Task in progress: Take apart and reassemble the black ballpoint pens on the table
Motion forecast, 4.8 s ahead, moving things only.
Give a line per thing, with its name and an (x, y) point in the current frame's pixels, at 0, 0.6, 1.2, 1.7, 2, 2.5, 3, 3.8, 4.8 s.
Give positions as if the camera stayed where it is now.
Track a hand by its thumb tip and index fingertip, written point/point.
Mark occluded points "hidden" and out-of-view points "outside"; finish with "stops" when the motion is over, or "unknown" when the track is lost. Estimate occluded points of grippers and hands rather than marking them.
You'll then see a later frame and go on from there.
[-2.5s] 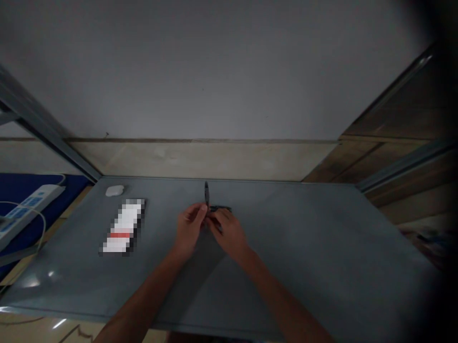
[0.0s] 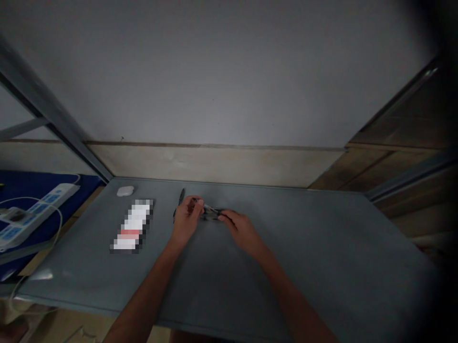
black ballpoint pen: (209, 210) (208, 213) (213, 211) (223, 217) (222, 218) (220, 219) (220, 219) (221, 221) (208, 220)
left hand: (202, 201)/(203, 202) (199, 199)/(202, 203) (200, 199)/(201, 205) (220, 219)/(219, 224) (221, 222)/(220, 221) (223, 221)/(221, 220) (222, 223)/(222, 221) (224, 225)/(222, 220) (218, 215)/(210, 226)
right hand: (219, 217)/(217, 222) (215, 226)/(221, 237) (224, 217)/(224, 217) (237, 214)/(232, 212) (231, 218)/(225, 214) (228, 210)/(224, 202) (227, 212)/(223, 204) (223, 214)/(221, 216) (246, 200)/(242, 201)

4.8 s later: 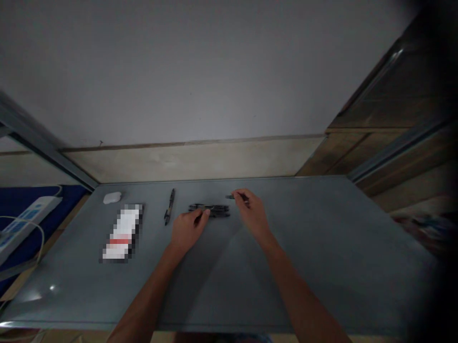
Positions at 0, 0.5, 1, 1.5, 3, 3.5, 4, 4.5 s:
black ballpoint pen: (200, 217) (200, 217) (201, 216) (195, 209) stops
black pen grip section: (235, 197) (233, 202) hidden hidden hidden (227, 202) stops
left hand: (208, 212)/(203, 223) (205, 211)/(205, 213) (208, 212)/(211, 212) (194, 202)/(192, 215) stops
right hand: (236, 194)/(232, 195) (233, 196)/(232, 199) (218, 205)/(223, 217) (221, 201)/(225, 219) (218, 208)/(217, 212) (219, 205)/(220, 216) (220, 203)/(221, 219) (218, 206)/(219, 214)

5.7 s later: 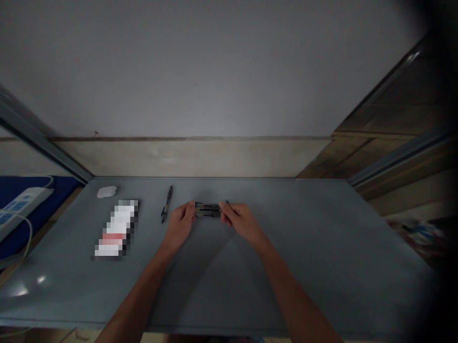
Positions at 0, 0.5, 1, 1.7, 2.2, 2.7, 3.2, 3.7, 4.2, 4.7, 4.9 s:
black ballpoint pen: (195, 208) (195, 207) (194, 208) (194, 207) (197, 208) (206, 221) stops
right hand: (220, 203)/(222, 221) (220, 203)/(221, 218) (219, 205)/(219, 215) (220, 204)/(220, 220) (222, 201)/(220, 215) (214, 210)/(219, 221) (230, 198)/(228, 201) (236, 204)/(235, 204) (237, 191)/(233, 195) (233, 193)/(229, 196) (227, 195)/(224, 200)

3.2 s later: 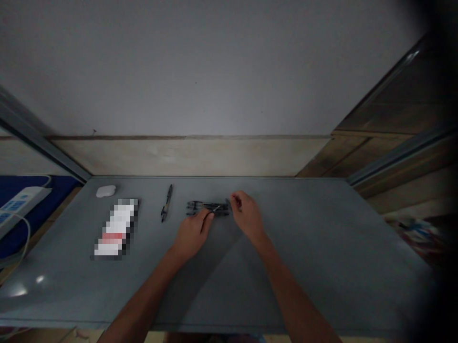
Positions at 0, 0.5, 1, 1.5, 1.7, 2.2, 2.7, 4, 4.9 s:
left hand: (212, 216)/(211, 218) (210, 213)/(210, 216) (210, 214)/(210, 217) (209, 215)/(209, 217) (209, 215)/(209, 218) (212, 221)/(210, 216) (215, 221)/(213, 214) (218, 225)/(212, 214) (212, 216)/(212, 223)
right hand: (230, 197)/(228, 200) (236, 203)/(235, 203) (237, 190)/(233, 194) (233, 192)/(229, 195) (227, 194)/(224, 199) (211, 210)/(216, 220) stops

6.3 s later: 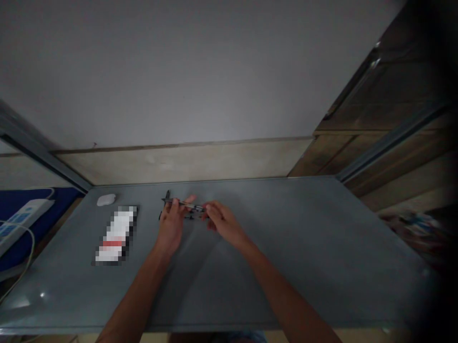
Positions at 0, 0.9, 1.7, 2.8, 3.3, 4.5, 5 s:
black ballpoint pen: (186, 205) (208, 215) (236, 216) stops
right hand: (207, 207)/(203, 210) (228, 194)/(220, 206) (249, 192)/(248, 210) stops

